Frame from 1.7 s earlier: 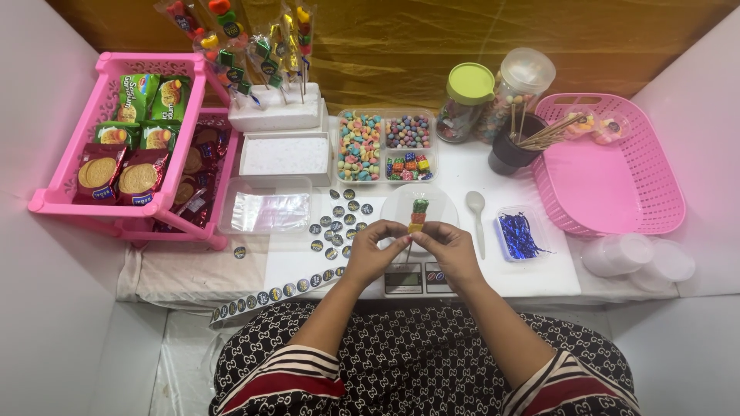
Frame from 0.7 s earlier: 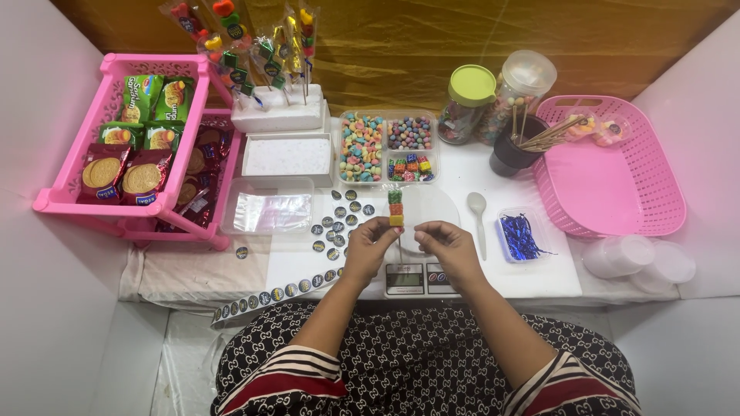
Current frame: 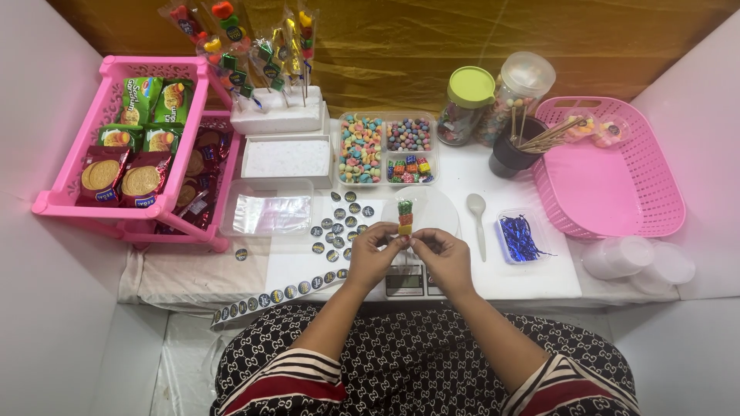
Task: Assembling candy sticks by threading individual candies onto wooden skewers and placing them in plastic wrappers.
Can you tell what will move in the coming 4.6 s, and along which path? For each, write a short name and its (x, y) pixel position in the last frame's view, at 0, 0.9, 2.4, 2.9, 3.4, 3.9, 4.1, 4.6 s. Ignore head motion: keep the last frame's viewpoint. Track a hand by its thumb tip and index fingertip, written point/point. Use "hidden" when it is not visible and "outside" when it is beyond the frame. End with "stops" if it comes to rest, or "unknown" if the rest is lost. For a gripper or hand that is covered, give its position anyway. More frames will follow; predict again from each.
candy skewer in clear wrapper: (406, 221) (411, 223) (415, 217) (415, 219) (389, 212) (390, 213) (395, 213) (410, 216)
left hand: (408, 238)/(403, 230) (415, 240)/(411, 230) (412, 236)/(412, 228) (414, 239)/(416, 235) (392, 226)/(401, 230) (390, 226)/(399, 230) (392, 228)/(401, 228) (403, 234)/(407, 227)
right hand: (408, 242)/(411, 235) (404, 246)/(404, 241) (408, 240)/(408, 234) (407, 242)/(412, 241) (522, 216)/(521, 209) (527, 236)/(529, 236) (528, 233)/(527, 232) (512, 219)/(506, 208)

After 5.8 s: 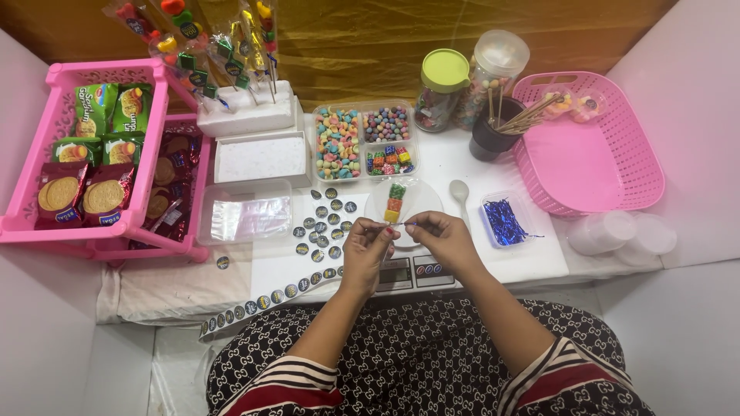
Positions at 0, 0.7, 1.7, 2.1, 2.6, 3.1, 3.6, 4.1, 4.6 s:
candy skewer in clear wrapper: (394, 206) (401, 208) (401, 206) (387, 203) (392, 210) (396, 213) (418, 226) (398, 210) (417, 220)
blue twist tie: (401, 224) (392, 229) (390, 228) (386, 229) hidden hidden hidden (395, 233) (392, 232)
left hand: (392, 227)/(383, 228) (393, 231)/(392, 233) (389, 230)/(391, 227) (377, 222)/(380, 227) (389, 229)/(385, 227) (396, 231)/(395, 227) (403, 235)/(400, 221) (389, 226)/(384, 212) (400, 234)/(393, 219)
right hand: (408, 230)/(406, 224) (394, 237)/(387, 236) (391, 229)/(390, 226) (392, 227)/(391, 231) (390, 226)/(390, 234) (393, 228)/(396, 231) (406, 240)/(411, 222) (394, 236)/(390, 233) (404, 234)/(402, 239)

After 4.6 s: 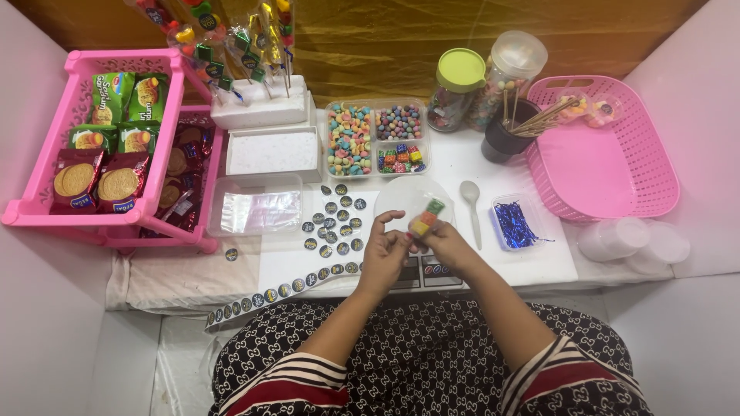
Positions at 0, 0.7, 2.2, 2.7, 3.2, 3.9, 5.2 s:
candy skewer in clear wrapper: (427, 220) (401, 203) (415, 211) (416, 224) (410, 234) (414, 239) (420, 246)
left hand: (410, 233)/(403, 217) (392, 223)/(389, 211) (401, 228)/(395, 215) (401, 225)/(403, 209) (396, 222)/(401, 219) (398, 222)/(406, 219) (425, 252)/(416, 230)
right hand: (414, 232)/(410, 238) (405, 233)/(403, 222) (414, 231)/(406, 224) (417, 219)/(414, 213) (417, 225)/(417, 219) (414, 224)/(417, 218) (417, 220)/(414, 210)

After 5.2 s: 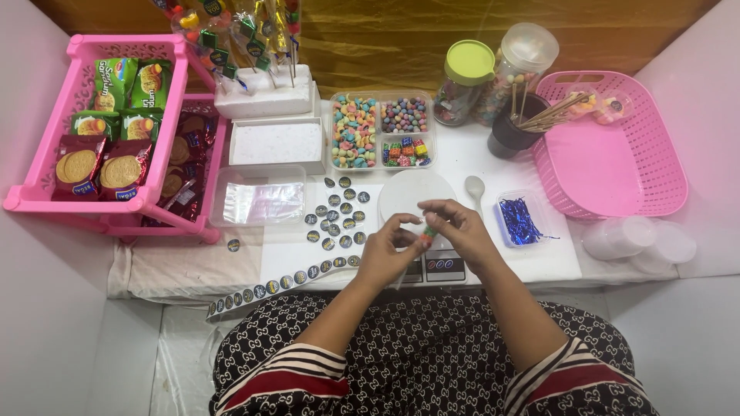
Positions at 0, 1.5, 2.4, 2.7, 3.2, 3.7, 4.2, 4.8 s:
candy skewer in clear wrapper: (424, 240) (441, 231) (362, 186) (352, 185) (355, 190) (361, 199) (351, 197) (363, 207)
left hand: (429, 247)/(420, 224) (437, 248)/(438, 249) (382, 204)/(381, 193) (373, 201)/(371, 192) (378, 202)/(375, 196) (384, 209)/(379, 208) (375, 204)/(369, 202) (388, 208)/(380, 204)
right hand: (422, 215)/(419, 204) (439, 201)/(437, 201) (403, 229)/(401, 224) (401, 230)/(403, 224) (401, 229)/(403, 227) (404, 224)/(408, 230) (419, 222)/(414, 230) (406, 224)/(417, 205)

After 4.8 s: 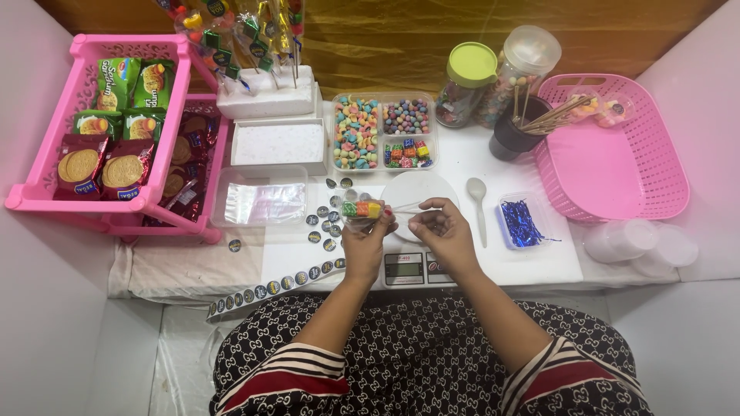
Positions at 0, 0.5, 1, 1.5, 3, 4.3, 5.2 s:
candy skewer in clear wrapper: (365, 209) (365, 200) (358, 195) (378, 198) (404, 226) (413, 229) (412, 223)
left hand: (391, 210)/(383, 206) (387, 206)/(388, 199) (375, 205)/(377, 200) (394, 213)/(394, 206) (382, 208)/(388, 211) (417, 233)/(408, 222) (415, 229)/(408, 214)
right hand: (409, 226)/(419, 207) (408, 225)/(407, 222) (400, 234)/(400, 232) (397, 238)/(397, 234) (401, 234)/(402, 224) (422, 215)/(422, 206) (414, 230)/(419, 201)

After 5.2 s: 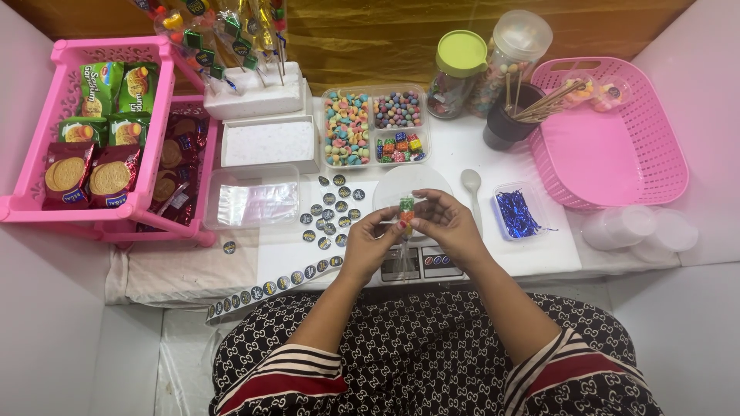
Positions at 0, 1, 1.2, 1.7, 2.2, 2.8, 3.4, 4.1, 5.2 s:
candy skewer in clear wrapper: (406, 217) (432, 235) (430, 230) (397, 204) (399, 200) (395, 201) (425, 191) (410, 194) (412, 188)
left hand: (408, 223)/(402, 208) (428, 257)/(426, 235) (429, 257)/(426, 234) (406, 226)/(396, 210) (402, 222)/(393, 200) (399, 222)/(391, 210) (391, 214)/(391, 201) (395, 221)/(397, 208) (413, 225)/(418, 205)
right hand: (407, 224)/(412, 194) (418, 212)/(420, 210) (427, 201)/(424, 189) (403, 243)/(403, 211) (408, 236)/(407, 210) (402, 240)/(401, 221) (422, 221)/(423, 222) (423, 223)/(424, 214) (436, 213)/(416, 195)

